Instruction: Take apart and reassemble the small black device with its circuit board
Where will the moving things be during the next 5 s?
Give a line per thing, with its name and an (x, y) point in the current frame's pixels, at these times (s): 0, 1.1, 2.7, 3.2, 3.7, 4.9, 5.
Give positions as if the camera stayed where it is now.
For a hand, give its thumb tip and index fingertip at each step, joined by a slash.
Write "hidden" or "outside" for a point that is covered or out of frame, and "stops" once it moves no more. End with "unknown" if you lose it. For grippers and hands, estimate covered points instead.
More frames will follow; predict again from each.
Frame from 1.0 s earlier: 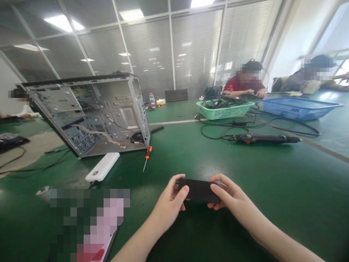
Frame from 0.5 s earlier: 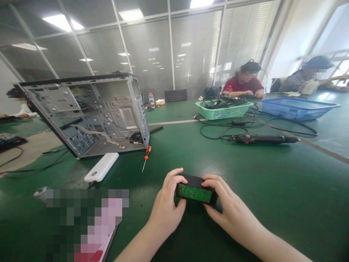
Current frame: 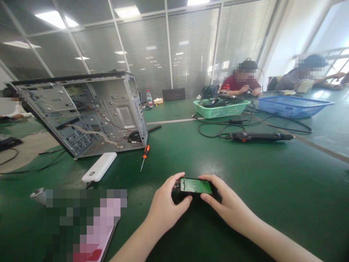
small black device casing: (195, 189) (186, 191) (194, 189) (196, 186) (196, 184) stops
green circuit board: (196, 186) (189, 188) hidden hidden hidden hidden hidden
left hand: (187, 197)/(185, 174) (189, 200)/(185, 183) (188, 201)/(185, 185) (188, 195)/(186, 178) (185, 186)/(180, 171) (186, 192)/(182, 177) (189, 194)/(181, 174)
right hand: (204, 192)/(200, 180) (186, 191)/(184, 186) unknown

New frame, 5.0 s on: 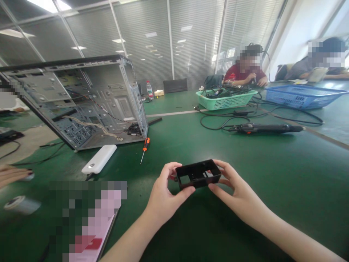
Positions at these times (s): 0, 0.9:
left hand: (189, 187)/(181, 167) (186, 181)/(188, 175)

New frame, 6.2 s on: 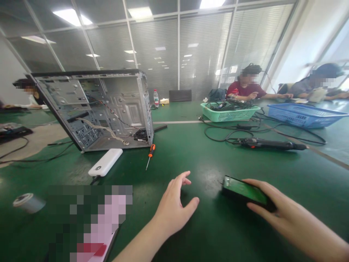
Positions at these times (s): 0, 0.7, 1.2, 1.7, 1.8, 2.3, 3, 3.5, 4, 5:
small black device casing: hidden (202, 188) (202, 188) (206, 195) (205, 194) (201, 191) (202, 192) (203, 189) (203, 191) (202, 196)
green circuit board: hidden (201, 185) (201, 183) hidden hidden hidden (201, 195) stops
left hand: (194, 199)/(189, 174) (195, 197)/(189, 175) (195, 195)/(192, 181) (192, 182)/(192, 193) (187, 177)/(186, 196) (187, 178)/(188, 187) (185, 202)/(195, 187) (194, 197)/(192, 176) (180, 196)/(188, 186) (201, 211)/(195, 193)

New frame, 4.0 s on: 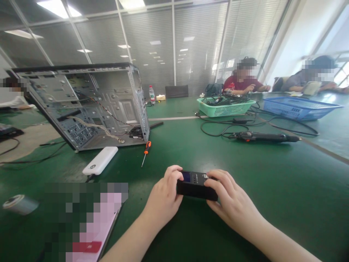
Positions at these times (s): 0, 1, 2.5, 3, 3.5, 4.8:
small black device casing: (197, 186) (197, 190) (198, 191) (199, 191) (195, 184) (203, 192)
left hand: (175, 191)/(182, 181) (195, 205)/(189, 188) (193, 202)/(189, 186) (193, 203)/(189, 187) (186, 194)/(185, 179) (191, 187)/(191, 182)
right hand: (214, 191)/(204, 185) (207, 185)/(204, 182) unknown

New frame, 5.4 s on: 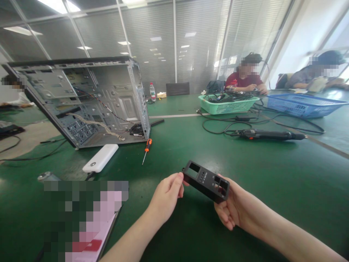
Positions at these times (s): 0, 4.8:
left hand: (182, 172)/(186, 190) (191, 196)/(198, 192)

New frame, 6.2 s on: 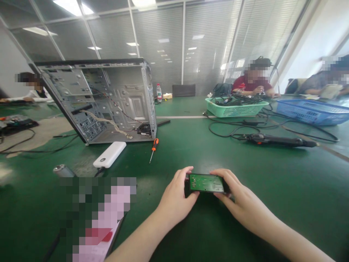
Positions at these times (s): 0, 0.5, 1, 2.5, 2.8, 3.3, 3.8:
small black device casing: (206, 185) (207, 183) (205, 183) (209, 193) (207, 187) stops
left hand: (195, 192)/(195, 169) (197, 192)/(200, 175) (195, 192)/(198, 173) (186, 169)/(187, 196) (191, 173)/(194, 177) (200, 196)/(199, 179) (198, 198)/(195, 179)
right hand: (219, 189)/(211, 176) (220, 188)/(218, 173) (220, 188)/(217, 173) (217, 189)/(215, 208) (215, 180)/(215, 189) (221, 193)/(214, 176) (221, 190)/(213, 173)

